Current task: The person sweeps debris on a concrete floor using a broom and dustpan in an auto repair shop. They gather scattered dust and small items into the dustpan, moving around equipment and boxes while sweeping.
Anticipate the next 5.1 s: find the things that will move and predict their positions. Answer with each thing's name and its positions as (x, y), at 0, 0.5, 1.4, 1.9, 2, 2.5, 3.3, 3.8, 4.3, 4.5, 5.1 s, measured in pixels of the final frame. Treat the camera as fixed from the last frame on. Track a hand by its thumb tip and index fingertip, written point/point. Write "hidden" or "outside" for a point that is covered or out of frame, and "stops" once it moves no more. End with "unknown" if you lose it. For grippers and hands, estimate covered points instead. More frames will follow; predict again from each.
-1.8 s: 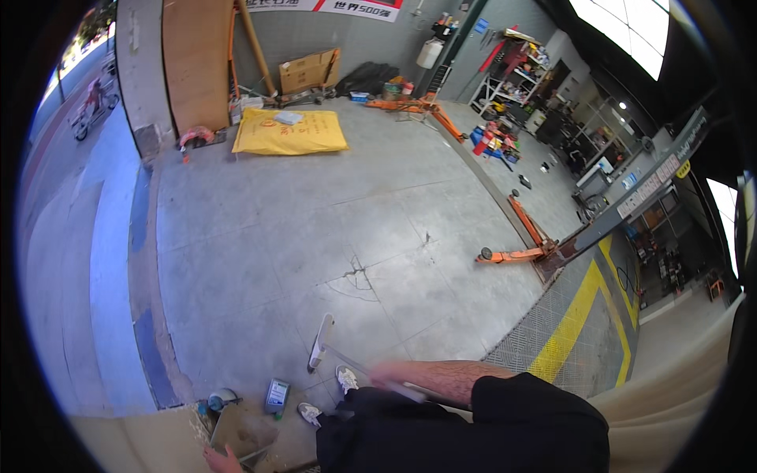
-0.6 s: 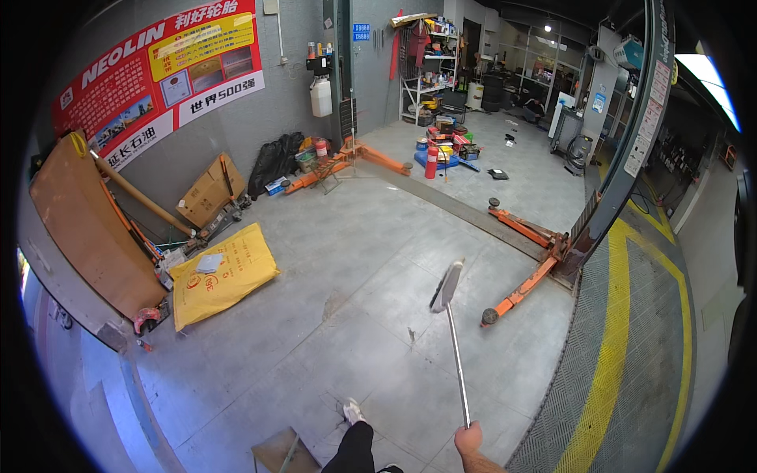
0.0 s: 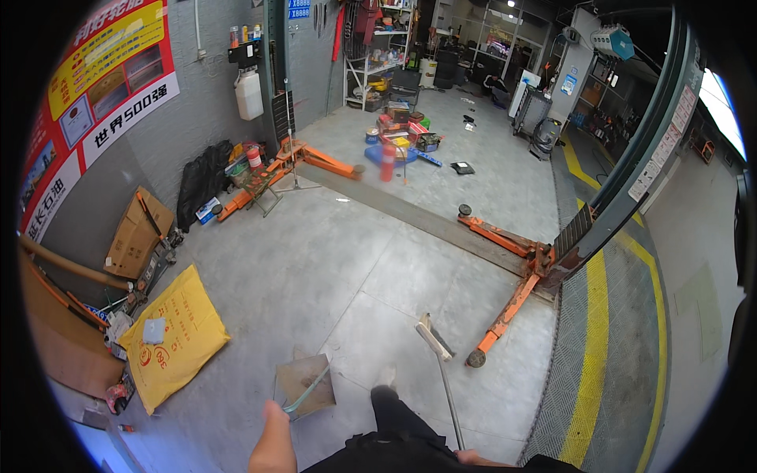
long-handled broom: (444, 370) (405, 203) (355, 125) (351, 124) (351, 125) (352, 121) (349, 127) (350, 130) (345, 134) stops
long-handled metal dustpan: (304, 385) (319, 221) (336, 147) (336, 140) (335, 139) (332, 138) (329, 141) stops
small white wrapper: (339, 199) (339, 199) (339, 199) (339, 199) (337, 134) (334, 132) (333, 138) (333, 133) (329, 141) hidden hidden
left hand: (268, 400)/(273, 401) (294, 224)/(297, 227) (327, 152)/(326, 152) (336, 141)/(332, 142) (337, 140)/(333, 140) (337, 139)/(333, 139) (334, 143)/(331, 142) stops
right hand: (454, 453)/(461, 457) (419, 237)/(423, 240) (363, 128)/(363, 131) (360, 125)/(361, 127) (360, 125)/(361, 128) (368, 116)/(368, 120) (365, 123)/(364, 125) (373, 121)/(370, 124) (366, 129)/(362, 131) stops

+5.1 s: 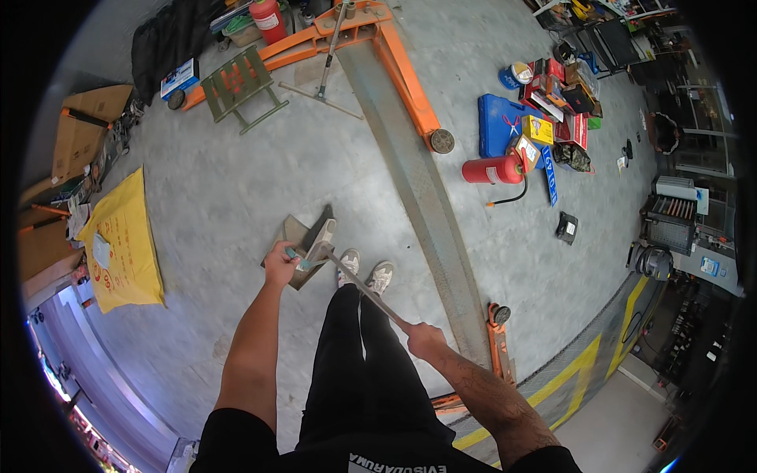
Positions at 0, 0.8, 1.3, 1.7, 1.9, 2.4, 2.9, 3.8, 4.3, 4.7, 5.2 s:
long-handled broom: (351, 277) (501, 273) (619, 143) (630, 75) (623, 58) outside outside outside outside outside outside
long-handled metal dustpan: (295, 251) (325, 263) (464, 164) (552, 17) (561, 1) outside outside outside outside stops
small white wrapper: hidden (318, 292) (463, 121) (544, 32) (561, 15) outside outside hidden hidden hidden hidden
left hand: (298, 259)/(292, 245) (260, 290)/(254, 282) (388, 106)/(380, 102) outside outside outside outside outside outside outside outside
right hand: (415, 341)/(398, 317) (509, 402)/(514, 374) (624, 233)/(612, 218) (640, 119)/(631, 116) (633, 91)/(625, 93) (603, 0)/(599, 4) outside outside outside outside outside

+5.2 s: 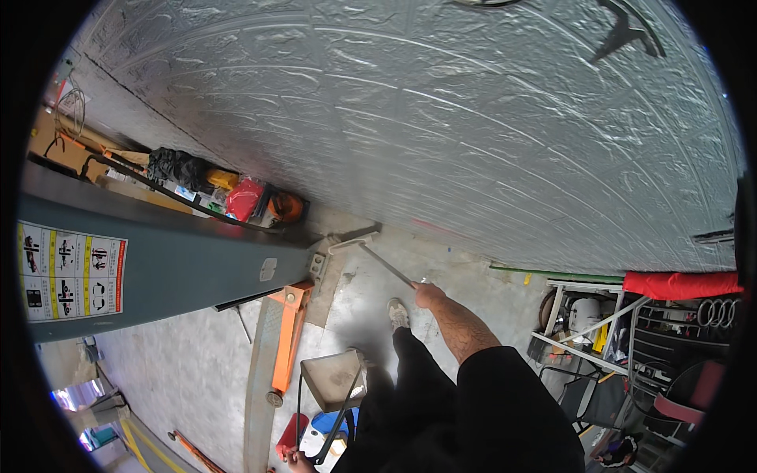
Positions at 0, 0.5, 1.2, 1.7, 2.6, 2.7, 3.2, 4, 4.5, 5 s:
long-handled broom: (378, 259) (424, 309) (382, 280) (398, 288) (400, 309) (373, 323) (356, 299) (361, 263) (425, 283) (374, 262)
small white wrapper: hidden hidden hidden hidden (355, 386) (356, 385) (361, 385) (366, 377) stops
left hand: (292, 444)/(286, 441) (304, 445)/(299, 441) (327, 462)/(322, 459) (342, 458)/(337, 456) (351, 463)/(347, 462) (351, 463)/(347, 462) (349, 472)/(345, 472) (348, 462)/(341, 458) (339, 450)/(335, 448) (338, 459)/(334, 456)
right hand: (421, 298)/(412, 283) (482, 354)/(472, 340) (443, 294)/(430, 286) (477, 305)/(463, 295) (473, 317)/(457, 310) (447, 323)/(431, 318) (407, 286)/(403, 286) (416, 273)/(403, 266) (489, 298)/(477, 291) (433, 291)/(427, 278)

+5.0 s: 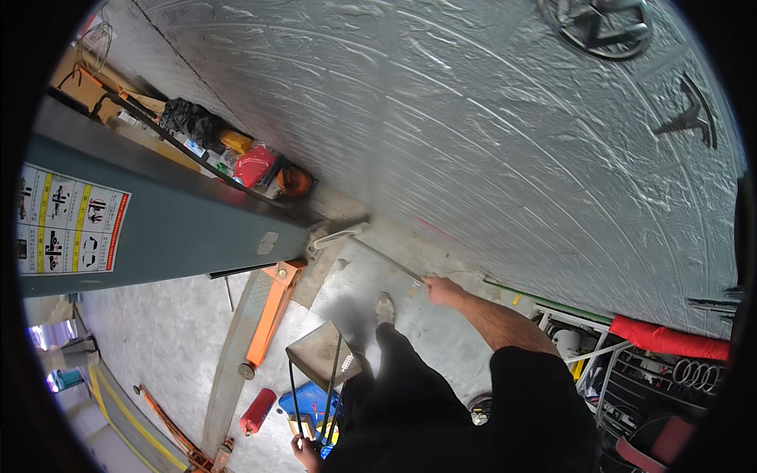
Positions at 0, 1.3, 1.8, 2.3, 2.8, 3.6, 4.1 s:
long-handled broom: (374, 251) (383, 269) (421, 347) (441, 292) (444, 350) (465, 333) (462, 375)
long-handled metal dustpan: (323, 356) (337, 371) (319, 389) (336, 407) (357, 404) (376, 385) (366, 398)
small white wrapper: (347, 363) hidden (339, 402) (355, 417) (369, 410) (389, 400) (382, 410)
left hand: (302, 438)/(299, 435) (303, 437)/(299, 433) (289, 423)/(287, 422) (294, 461)/(289, 457) (309, 441)/(305, 436) (318, 438)/(317, 434) (316, 429)/(314, 428)
right hand: (426, 290)/(422, 276) (390, 312)/(393, 308) (439, 399)/(440, 385) (441, 333)/(441, 328) (452, 393)/(450, 386) (462, 375)/(466, 365) (467, 426)/(468, 412)

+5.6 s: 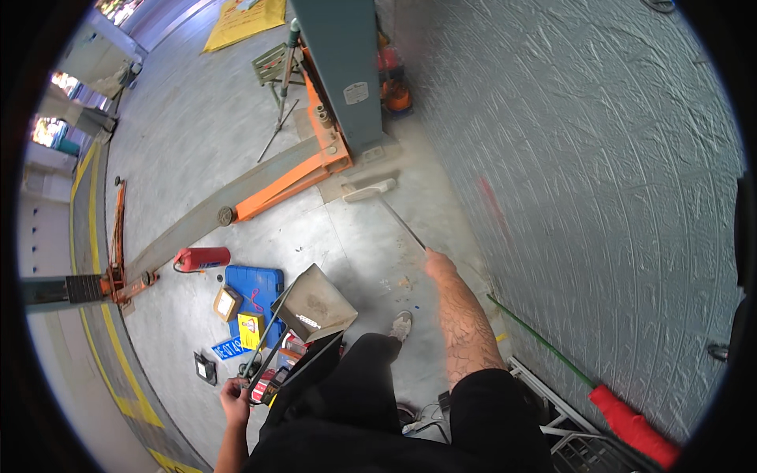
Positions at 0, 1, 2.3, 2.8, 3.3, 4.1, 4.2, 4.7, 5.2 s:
long-handled broom: (393, 213) (331, 241) (376, 217) (434, 307) (333, 270) (380, 303) (407, 323) (378, 359) (448, 363)
long-handled metal dustpan: (315, 305) (299, 354) (353, 364) (352, 362) (346, 362) (351, 386) (351, 395) (361, 420) (394, 427)
small white wrapper: (309, 322) (297, 373) (354, 381) (352, 379) (349, 379) (359, 401) (356, 409) (355, 433) (385, 439)
left hand: (247, 390)/(245, 384) (292, 447)/(287, 443) (323, 456)/(321, 450) (326, 447)/(326, 443) (327, 446)/(324, 442) (311, 464)/(313, 461) (312, 464)/(311, 461) outside outside
right hand: (429, 261)/(428, 248) (384, 287)/(378, 271) (409, 257)/(409, 243) (494, 371)/(490, 356) (391, 343)/(394, 342) (437, 363)/(440, 360) (461, 386)/(464, 385) (431, 404)/(439, 403) (506, 391)/(512, 389)

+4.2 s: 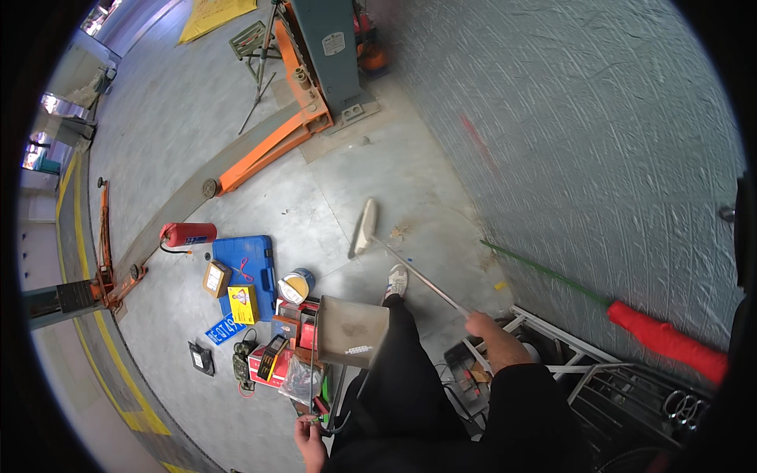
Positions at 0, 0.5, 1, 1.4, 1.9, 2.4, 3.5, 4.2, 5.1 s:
long-handled broom: (402, 260) (376, 296) (451, 296) (400, 293) (413, 280) (454, 294) (457, 260) (445, 319) (433, 319)
long-handled metal dustpan: (351, 332) (365, 361) (403, 366) (411, 359) (416, 361) (419, 353) (410, 300) (395, 259) (395, 280)
small white wrapper: (358, 349) (360, 379) (395, 383) (411, 374) (418, 376) (422, 370) (412, 320) (382, 271) (381, 287)
left hand: (315, 424)/(314, 420) (333, 442)/(333, 440) (371, 442)/(372, 440) (367, 436)/(367, 435) (375, 438)/(374, 436) (364, 426)/(365, 426) (320, 373)/(317, 366) (342, 265)/(344, 262) (356, 269)/(362, 263)
right hand: (468, 322)/(471, 322) (439, 343)/(448, 343) (517, 322)/(523, 320) (467, 328)/(473, 328) (467, 309)/(470, 306) (506, 342)/(512, 340) (469, 347)/(472, 350) (434, 408)/(437, 412) (405, 393)/(405, 398)

